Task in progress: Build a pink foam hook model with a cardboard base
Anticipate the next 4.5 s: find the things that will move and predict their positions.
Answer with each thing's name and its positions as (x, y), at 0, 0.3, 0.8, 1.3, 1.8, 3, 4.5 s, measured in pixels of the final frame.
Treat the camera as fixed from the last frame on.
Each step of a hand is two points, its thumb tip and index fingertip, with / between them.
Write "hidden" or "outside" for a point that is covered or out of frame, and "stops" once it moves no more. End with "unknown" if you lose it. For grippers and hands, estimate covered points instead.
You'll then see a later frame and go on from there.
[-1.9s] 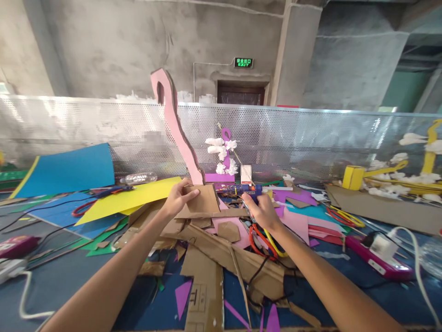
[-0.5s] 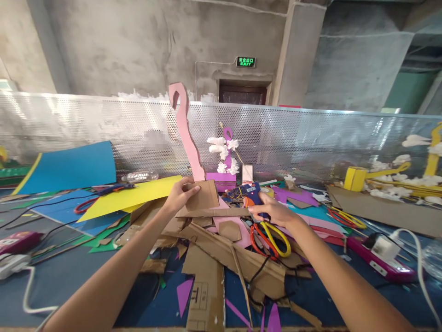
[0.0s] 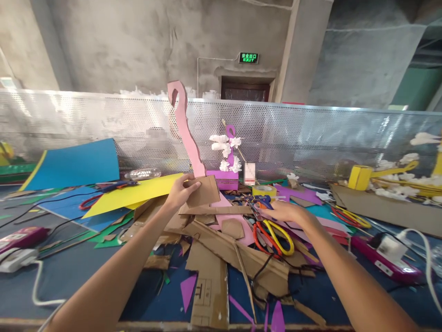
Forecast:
pink foam hook with cardboard base: (189, 146) (187, 146) (178, 145) (175, 145) (195, 145) (237, 143) (223, 171)
small cardboard hexagon: (204, 219) (204, 219) (204, 216) (203, 212) (251, 199) (244, 197) (230, 199)
left hand: (200, 184)/(196, 182) (199, 182)/(195, 181) (193, 180)/(189, 180) (193, 179)/(189, 180) (204, 185)/(199, 184) (222, 195)/(222, 192) (216, 203)/(220, 195)
right hand: (260, 210)/(271, 213) (261, 212)/(276, 218) (212, 222)/(198, 224) (207, 207)/(200, 205) (252, 191)/(245, 194) (237, 214)/(243, 171) (238, 213)/(228, 192)

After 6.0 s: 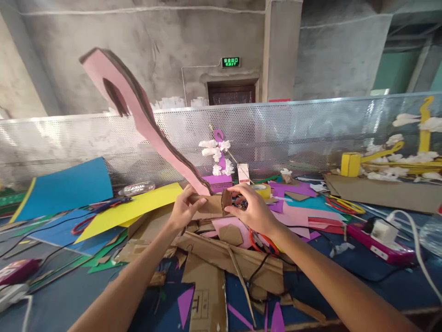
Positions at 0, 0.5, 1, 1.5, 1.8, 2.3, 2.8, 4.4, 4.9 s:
pink foam hook with cardboard base: (166, 150) (185, 158) (210, 157) (199, 171) (202, 173) (217, 179) (215, 178) (205, 216) (207, 207)
small cardboard hexagon: (227, 200) (227, 201) (229, 203) (225, 200) (221, 202) (211, 215) (209, 215) (228, 195) (229, 193)
left hand: (205, 199)/(205, 194) (207, 200)/(207, 198) (208, 201)/(207, 201) (207, 198)/(203, 201) (207, 202)/(204, 205) (206, 214)/(213, 206) (206, 215)/(213, 206) unknown
right hand: (226, 207)/(227, 192) (228, 209)/(227, 192) (228, 210)/(227, 194) (233, 201)/(226, 198) (229, 206)/(221, 202) (223, 227)/(211, 218) (223, 226)/(212, 219) (228, 205)/(228, 188) (229, 208)/(225, 188)

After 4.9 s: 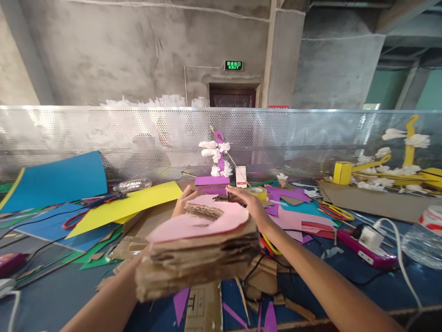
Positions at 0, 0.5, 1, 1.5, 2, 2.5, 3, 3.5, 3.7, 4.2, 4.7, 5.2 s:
pink foam hook with cardboard base: (206, 207) (190, 181) (209, 173) (218, 179) (217, 178) (204, 172) (203, 153) (212, 159) (219, 172) (201, 155) (194, 165) (225, 148)
small cardboard hexagon: (228, 195) (228, 197) (212, 199) (211, 208) (210, 209) (219, 204) (227, 201) (228, 203) (229, 198) (228, 195) (234, 186) (257, 168)
right hand: (228, 209)/(224, 189) (228, 208)/(225, 187) (228, 211)/(218, 196) (220, 225)/(210, 209) (220, 226)/(209, 213) (230, 209)/(221, 203) (230, 204)/(227, 201) (230, 204)/(230, 200) (231, 203)/(231, 198) (232, 202)/(231, 190) (223, 207)/(223, 211) (245, 186)/(249, 191)

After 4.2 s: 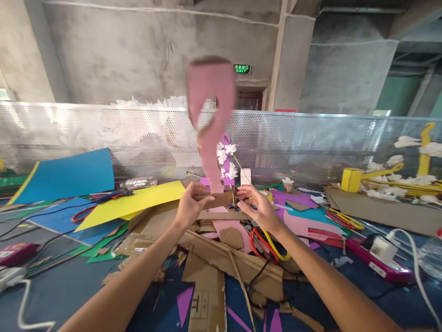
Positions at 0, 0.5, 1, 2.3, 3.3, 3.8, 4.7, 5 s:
pink foam hook with cardboard base: (209, 155) (202, 165) (233, 149) (202, 156) (194, 193) (188, 195) stops
small cardboard hexagon: (234, 196) (240, 187) (264, 170) (255, 178) hidden hidden hidden hidden
small cardboard hexagon: (231, 238) (231, 238) (233, 240) (213, 207) (229, 197) stops
left hand: (213, 197)/(204, 190) (218, 192)/(208, 191) (232, 247)/(240, 227) (217, 206)/(215, 199) (225, 200)/(222, 190) (225, 196)/(217, 196) (223, 197)/(216, 196) (221, 197)/(219, 192)
right hand: (238, 203)/(237, 191) (229, 207)/(229, 212) (252, 188)/(256, 193) (251, 191)/(252, 203) (250, 197)/(240, 192) (248, 198)/(239, 193) stops

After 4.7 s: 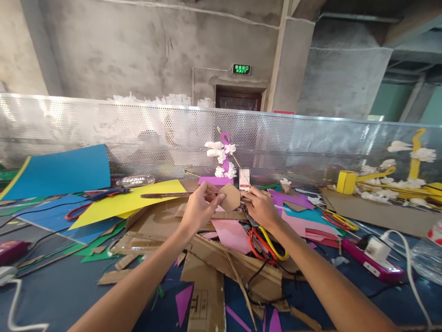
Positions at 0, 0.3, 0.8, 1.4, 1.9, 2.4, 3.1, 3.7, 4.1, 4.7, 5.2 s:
pink foam hook with cardboard base: (185, 195) (186, 196) (190, 193) (218, 161) (197, 173) (191, 194) (168, 189) (170, 190) (170, 190) (169, 195) (169, 196)
blue hot glue gun: hidden hidden (257, 213) (257, 213) (257, 213) (257, 213) (257, 213) (259, 182) (261, 189) (239, 217) (237, 218)
small cardboard hexagon: hidden hidden hidden (262, 167) (246, 169) (230, 181) (206, 176) (203, 182) (205, 182) stops
small cardboard hexagon: (229, 197) (229, 198) (228, 194) (227, 218) (227, 230) stops
left hand: (223, 196)/(216, 195) (221, 196)/(220, 191) (229, 208)/(228, 192) (227, 229)/(226, 219) (222, 201)/(226, 199) (229, 200)/(227, 210) (205, 192)/(198, 198) (204, 192)/(199, 197) (205, 192)/(198, 196) (210, 193)/(200, 202) (210, 193)/(201, 202)
right hand: (247, 199)/(238, 195) (247, 199)/(237, 195) (244, 198)/(239, 195) (262, 184)/(267, 195) (252, 190)/(253, 196) (240, 195)/(242, 202) (260, 213)/(259, 206) (257, 193)/(256, 190) (251, 201)/(252, 208) (232, 223)/(235, 221) (233, 223)/(240, 221)

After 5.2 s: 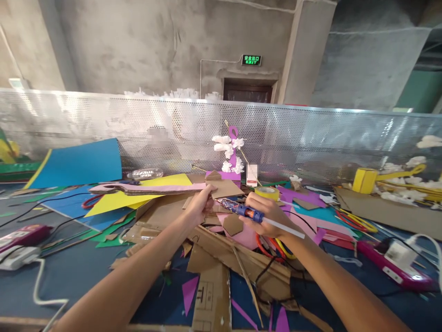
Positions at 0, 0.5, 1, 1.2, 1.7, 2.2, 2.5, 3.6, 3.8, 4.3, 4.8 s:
blue hot glue gun: (245, 211) (242, 212) (247, 209) (249, 206) (244, 210) (249, 207) (248, 206) (253, 201) (252, 203) (256, 199) (255, 202)
left hand: (217, 187)/(207, 196) (216, 187)/(207, 195) (215, 186)/(207, 194) (214, 185)/(205, 194) (216, 186)/(206, 194) (214, 185)/(204, 194) (214, 185)/(204, 193) (211, 184)/(202, 192) stops
right hand: (239, 218)/(247, 216) (238, 219)/(246, 216) (241, 213)/(250, 214) (243, 212)/(248, 211) (240, 215)/(248, 214) (243, 210)/(254, 212) (243, 209)/(254, 212) (247, 205)/(258, 209) stops

